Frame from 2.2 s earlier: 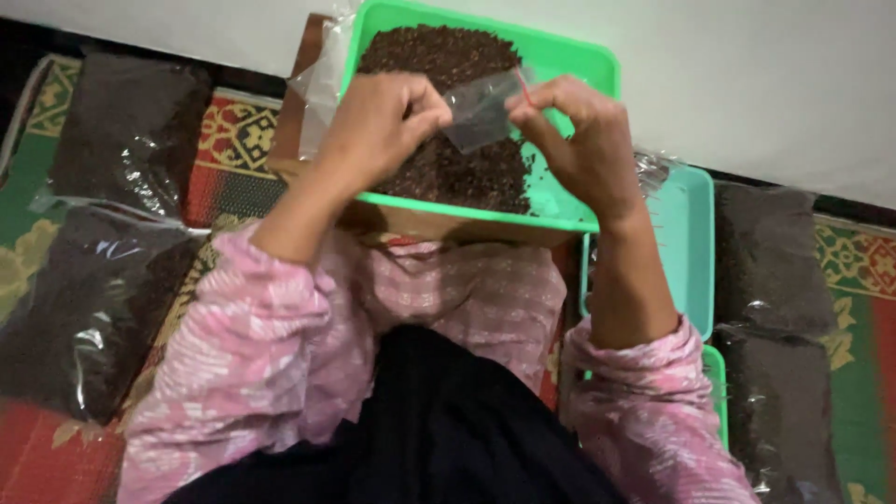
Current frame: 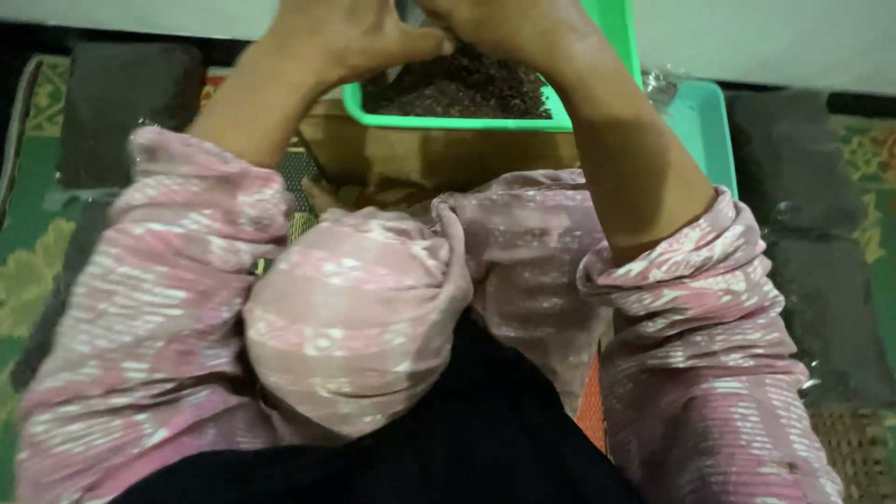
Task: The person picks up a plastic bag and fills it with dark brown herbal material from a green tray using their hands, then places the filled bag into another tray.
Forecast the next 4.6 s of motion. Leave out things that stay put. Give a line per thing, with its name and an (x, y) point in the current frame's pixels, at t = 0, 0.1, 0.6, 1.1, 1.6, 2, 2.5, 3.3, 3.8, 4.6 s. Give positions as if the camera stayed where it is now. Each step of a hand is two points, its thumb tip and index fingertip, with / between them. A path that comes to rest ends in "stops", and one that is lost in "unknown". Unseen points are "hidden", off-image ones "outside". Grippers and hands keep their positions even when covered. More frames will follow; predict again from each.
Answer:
small clear zip bag: (409, 14) (410, 11) outside outside outside outside outside outside outside outside
left hand: (436, 53)/(405, 10) (431, 50)/(414, 10) (435, 18)/outside (428, 12)/outside outside (423, 43)/outside (412, 47)/outside (399, 29)/(415, 39) (429, 46)/outside (413, 36)/outside

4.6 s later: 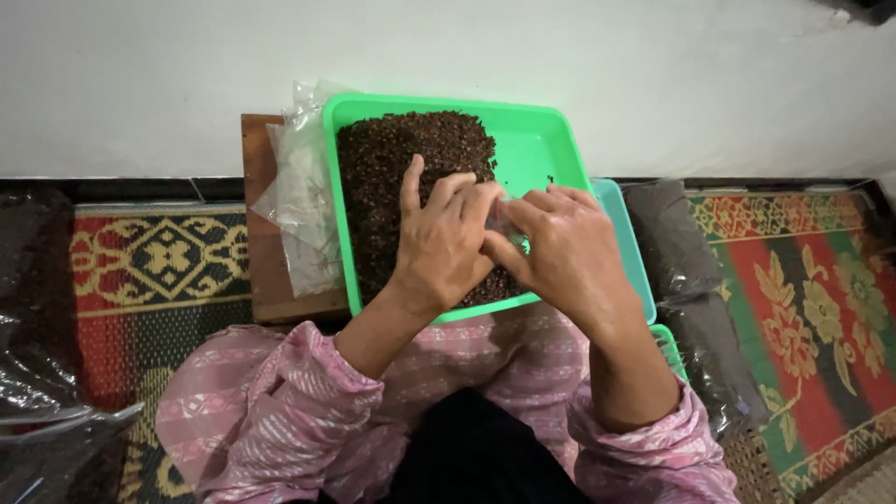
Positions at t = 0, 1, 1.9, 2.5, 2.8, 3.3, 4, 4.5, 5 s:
small clear zip bag: (498, 217) (442, 178) (456, 171) (433, 155) (429, 148) (439, 156) (455, 164) (440, 153) (446, 161)
left hand: (490, 231)/(496, 192) (475, 203)/(437, 169) (484, 184)/(450, 165) (472, 175)/(431, 155) (471, 165)/(433, 150) (469, 172)/(439, 146) (482, 176)/(448, 152) (477, 171)/(440, 144) (479, 178)/(444, 150)
right hand: (479, 238)/(510, 229) (495, 256)/(495, 195) (497, 179)/(491, 154) (494, 142)/(487, 122) (450, 152)/(446, 120) (496, 201)/(490, 181) (503, 159)/(487, 143) (521, 243)/(516, 195) (476, 214)/(473, 170)

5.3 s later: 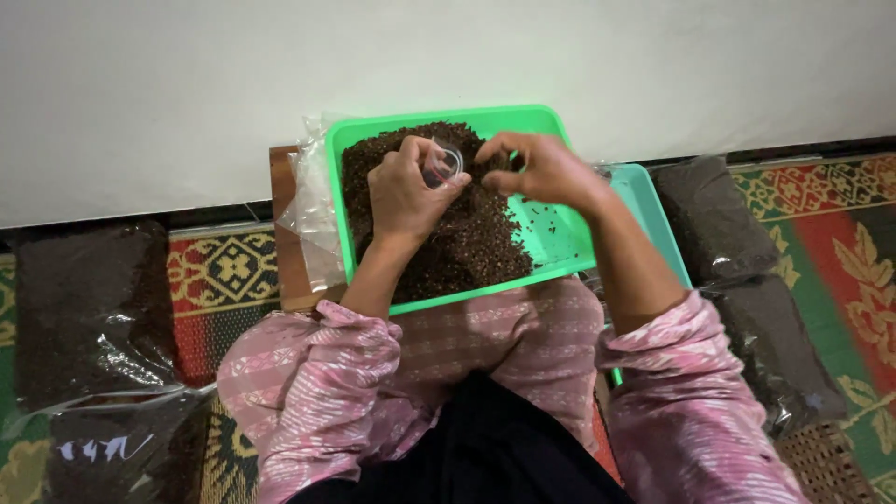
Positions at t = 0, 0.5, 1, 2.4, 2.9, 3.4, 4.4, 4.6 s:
left hand: (464, 181)/(435, 158) (475, 180)/(443, 155) (471, 176)/(437, 153) (471, 200)/(435, 132) (468, 191)/(435, 163) (472, 191)/(439, 160) (468, 203)/(440, 142) (459, 195)/(457, 162)
right hand: (488, 186)/(479, 161) (475, 169)/(453, 141) (524, 207)/(517, 187) (463, 158)/(447, 132) (496, 251)/(493, 208) (496, 196)/(494, 176) (471, 161)/(472, 157) (483, 148)/(485, 141)

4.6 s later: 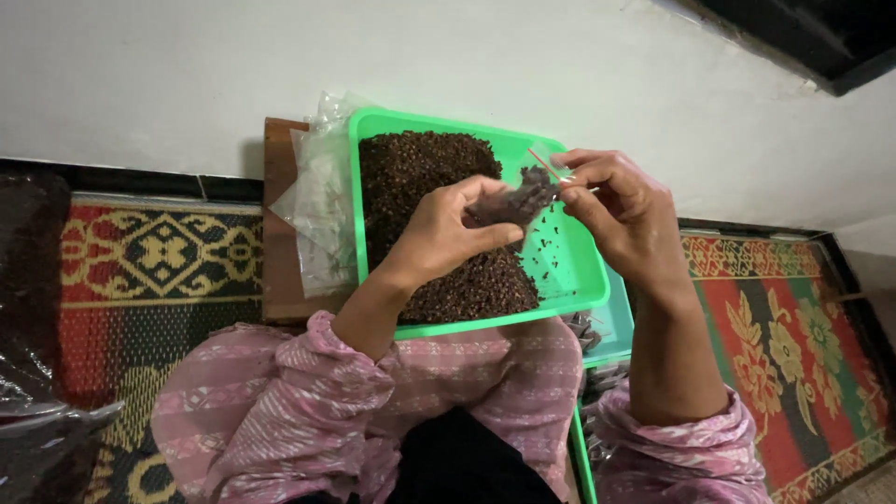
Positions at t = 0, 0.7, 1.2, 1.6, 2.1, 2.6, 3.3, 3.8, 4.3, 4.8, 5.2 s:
small clear zip bag: (518, 197) (528, 199) (499, 211) (498, 201) (491, 206) (495, 222) (497, 215) stops
left hand: (525, 236)/(514, 197) (499, 197)/(507, 189) (525, 239)/(521, 214) (530, 247)/(494, 155) (511, 229)/(493, 185) (515, 242)/(514, 209) (511, 235)/(498, 201) (513, 233)/(488, 208) (511, 241)/(495, 191) stops
right hand: (559, 193)/(561, 187) (569, 192)/(567, 182) (529, 222)/(535, 208) (526, 205)/(532, 194) (524, 221)/(523, 189) (513, 255)/(515, 238) (541, 210)/(529, 187) (539, 245)/(532, 215) (505, 261)/(503, 227) (541, 216)/(535, 183) (539, 214)/(532, 177)

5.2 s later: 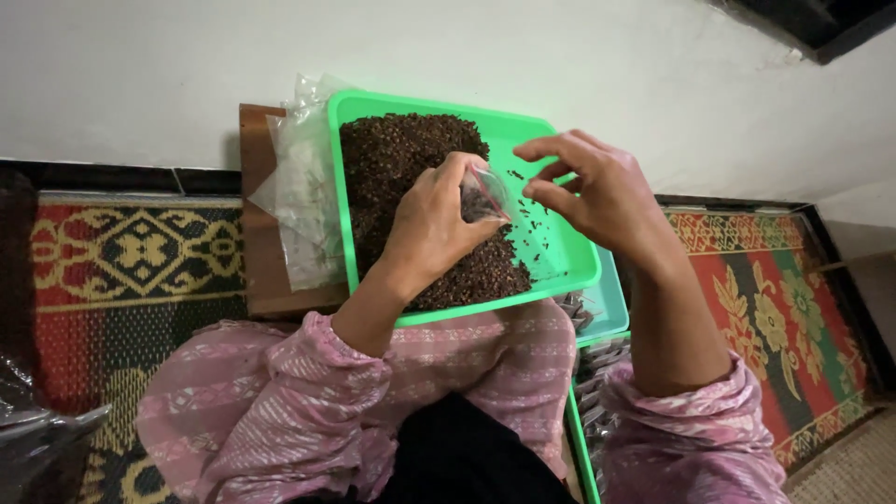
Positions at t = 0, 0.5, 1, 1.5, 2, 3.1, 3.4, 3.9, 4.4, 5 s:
small clear zip bag: (482, 196) (488, 200) (512, 208) (628, 221) (602, 215) hidden hidden hidden hidden hidden
left hand: (501, 220)/(481, 170) (512, 231)/(487, 186) (522, 243)/(501, 208) (503, 243)/(490, 210) (456, 255)/(439, 229) (472, 253)/(483, 235) (492, 243)/(502, 219) (349, 232)/(357, 219) (281, 212)/(291, 203) (314, 210)/(303, 198)
right hand: (531, 195)/(522, 157) (519, 201)/(519, 194) (534, 211)/(546, 166) (655, 215)/(655, 211) (614, 218)/(614, 218) (596, 175)/(602, 160) (600, 194)/(599, 184) (519, 218)/(514, 203) (502, 225)/(497, 208) (502, 223)/(497, 206)

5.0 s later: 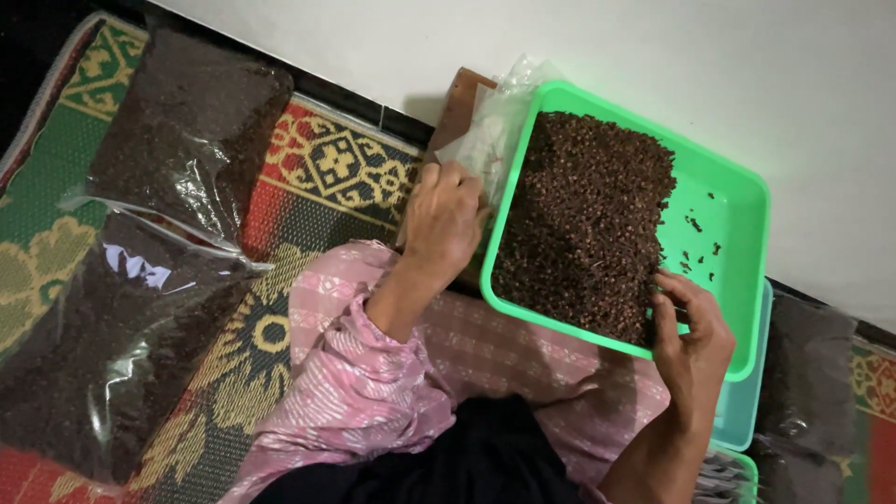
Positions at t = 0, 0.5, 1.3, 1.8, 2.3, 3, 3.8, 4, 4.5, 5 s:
small clear zip bag: hidden hidden hidden hidden hidden (495, 143) (680, 252) (696, 260) (666, 299) (660, 283)
left hand: (481, 206)/(477, 193) (495, 158)/(487, 157) (489, 155)/(501, 164) (499, 147)/(500, 158) (514, 142)/(504, 159) (489, 119)/(488, 120) (690, 203)/(684, 201) (682, 226)/(678, 211) (683, 293)/(690, 286) (664, 307)/(648, 290)
right hand: (659, 300)/(663, 281) (659, 298)/(657, 283) (660, 298)/(659, 283) (662, 297)/(660, 283) (664, 298)/(662, 285) (666, 299)/(663, 284) (695, 293)/(707, 252) (701, 299)/(706, 290) (716, 311)/(716, 313) (735, 314)/(760, 297)

